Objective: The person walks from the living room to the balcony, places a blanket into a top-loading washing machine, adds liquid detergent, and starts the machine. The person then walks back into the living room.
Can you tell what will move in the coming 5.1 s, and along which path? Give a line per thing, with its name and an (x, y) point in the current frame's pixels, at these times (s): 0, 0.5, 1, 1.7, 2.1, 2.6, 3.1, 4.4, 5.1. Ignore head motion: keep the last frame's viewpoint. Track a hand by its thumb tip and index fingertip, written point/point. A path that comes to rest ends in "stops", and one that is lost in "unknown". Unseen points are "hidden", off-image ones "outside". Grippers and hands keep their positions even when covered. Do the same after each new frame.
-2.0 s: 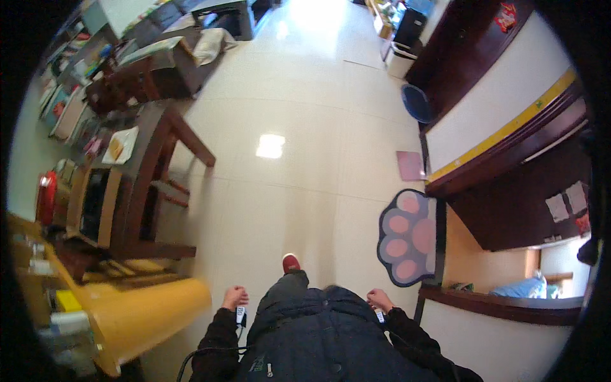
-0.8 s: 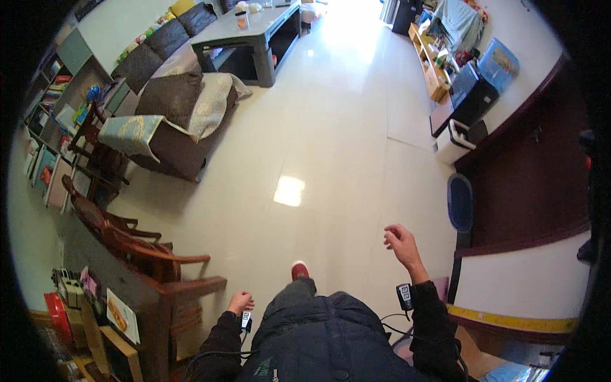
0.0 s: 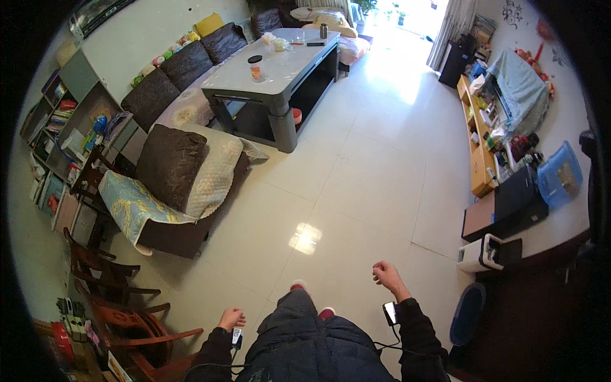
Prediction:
left hand: (243, 311)/(243, 312) (277, 204)/(278, 207) (293, 138)/(293, 140) (303, 84)/(303, 86) (296, 79)/(296, 81) (297, 75)/(296, 78) (294, 71)/(294, 73) (340, 58)/(340, 60) (352, 53)/(352, 55)
right hand: (374, 269)/(373, 269) (390, 211)/(389, 212) (379, 140)/(379, 143) (348, 76)/(350, 77) (324, 52)/(324, 48) (317, 52)/(315, 48) (317, 50)/(316, 46) (388, 83)/(388, 87) (396, 73)/(396, 75)

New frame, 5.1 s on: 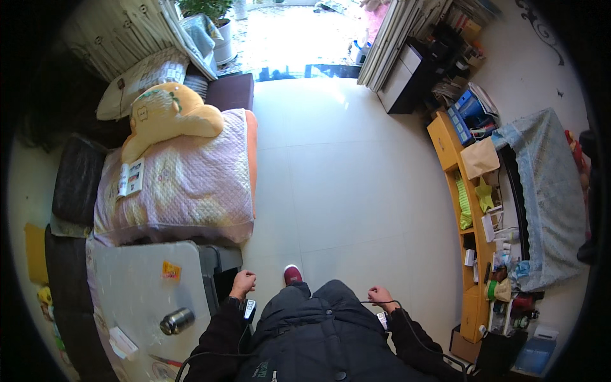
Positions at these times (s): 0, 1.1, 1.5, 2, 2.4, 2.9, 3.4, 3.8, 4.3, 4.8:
left hand: (255, 277)/(256, 275) (260, 179)/(260, 180) (258, 127)/(259, 129) (265, 107)/(265, 108) (273, 87)/(273, 88) (271, 58)/(271, 60) (274, 57)/(274, 59) (281, 47)/(281, 49) (285, 39)/(285, 40) (286, 31)/(286, 33)
right hand: (368, 293)/(367, 293) (361, 168)/(361, 172) (363, 148)/(364, 152) (358, 107)/(358, 110) (346, 78)/(346, 81) (349, 69)/(349, 73) (345, 55)/(345, 58) (348, 49)/(347, 51) (348, 49)/(348, 52) (344, 34)/(344, 36)

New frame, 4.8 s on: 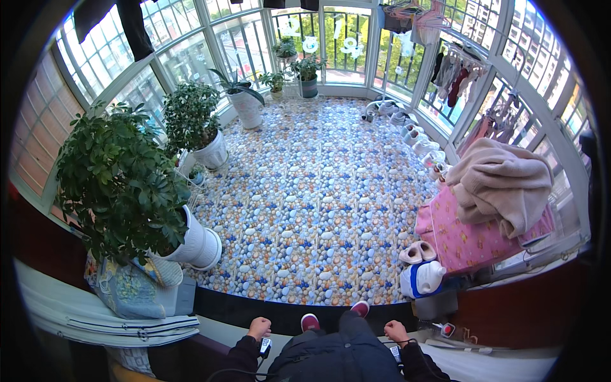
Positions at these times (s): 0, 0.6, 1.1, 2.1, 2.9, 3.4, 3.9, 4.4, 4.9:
left hand: (271, 322)/(271, 323) (296, 283)/(291, 280) (313, 255)/(309, 254) (319, 224)/(318, 226) (331, 219)/(331, 221) stops
right hand: (386, 327)/(385, 328) (410, 285)/(409, 288) (409, 303)/(407, 306) (410, 271)/(408, 274) (410, 273)/(409, 277) (411, 271)/(409, 275) (410, 270)/(409, 275) (412, 270)/(410, 275) (462, 233)/(459, 235)

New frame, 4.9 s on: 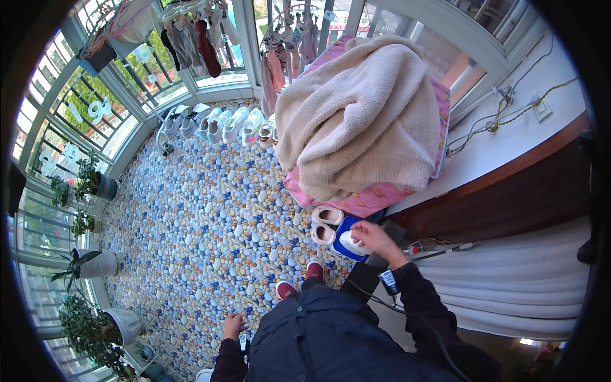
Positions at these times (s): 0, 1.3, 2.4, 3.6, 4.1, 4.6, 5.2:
beige fleece blanket: (360, 117) (349, 114) (211, 245) (194, 171) (324, 88) (342, 121) (367, 124)
washing machine lid with pink cover: (437, 105) (437, 105) (437, 105) (390, 62) (424, 41) (406, 46) (397, 54)
left hand: (241, 315)/(242, 314) (234, 291)/(232, 288) (171, 187)/(186, 178) (234, 122)/(234, 118) (328, 59)/(322, 58) (341, 115)/(337, 110) (364, 103)/(364, 93)
right hand: (354, 232)/(352, 232) (400, 105)/(394, 105) (279, 221)/(268, 226) (425, 63)/(403, 65) (439, 28)/(421, 36) (438, 30)/(424, 40) (434, 43)/(420, 53)

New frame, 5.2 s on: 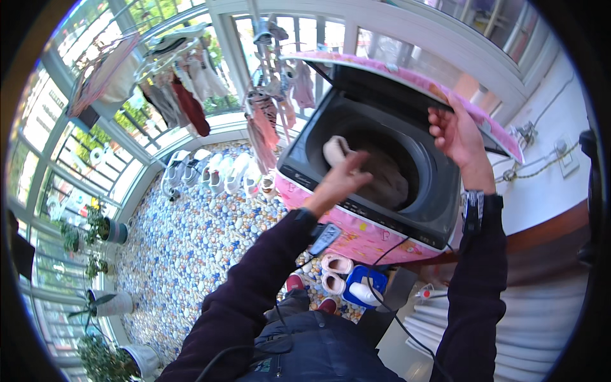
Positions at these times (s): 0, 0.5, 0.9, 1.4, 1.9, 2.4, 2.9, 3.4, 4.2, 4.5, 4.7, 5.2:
washing machine lid with pink cover: (401, 94) (377, 144) (378, 153) (378, 153) (378, 153) (378, 153) (384, 149) (428, 81) (409, 87) (406, 86) (408, 80) (408, 80)
left hand: (364, 179)/(363, 163) (287, 277)/(286, 273) (264, 306)/(265, 304) (252, 309)/(254, 309) (251, 299)/(253, 299) (325, 217)/(329, 196) (349, 189)/(357, 182) (410, 30)/(408, 24) (392, 17)/(396, 9) (374, 58)/(379, 44) (360, 121)/(368, 110) (331, 286)/(339, 281)
right hand: (449, 94)/(430, 110) (397, 193)/(386, 199) (390, 229)/(381, 231) (389, 294)/(385, 296) (357, 343)/(355, 345) (368, 338)/(365, 339) (374, 345)/(372, 347) (366, 343)/(363, 346) (348, 340)/(344, 342) (361, 335)/(359, 337) (369, 325)/(375, 322) (371, 306)/(377, 298)

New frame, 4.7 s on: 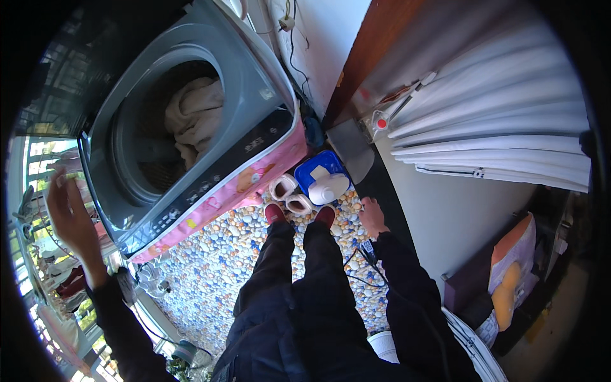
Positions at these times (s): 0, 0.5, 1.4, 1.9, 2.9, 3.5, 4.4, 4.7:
white detergent bottle: (329, 188) (328, 188) (351, 230) (345, 257) (210, 268) (193, 269) (163, 247) (139, 215)
white bottle cap: (327, 195) (327, 195) (321, 219) (338, 189) (273, 169) (267, 168) (194, 188) (199, 199)
left hand: (73, 185)/(63, 171) (262, 266)/(262, 255) (323, 239)/(328, 216) (305, 228)/(285, 207) (162, 254)/(154, 207) (144, 245)/(142, 201) (119, 224)/(132, 217) (129, 234)/(139, 227)
right hand: (362, 211)/(364, 203) (346, 190)/(342, 178) (365, 241)/(368, 225) (366, 271)/(385, 252) (269, 282)/(275, 251) (245, 285)/(250, 252) (212, 244)/(225, 198) (175, 186)/(193, 134)

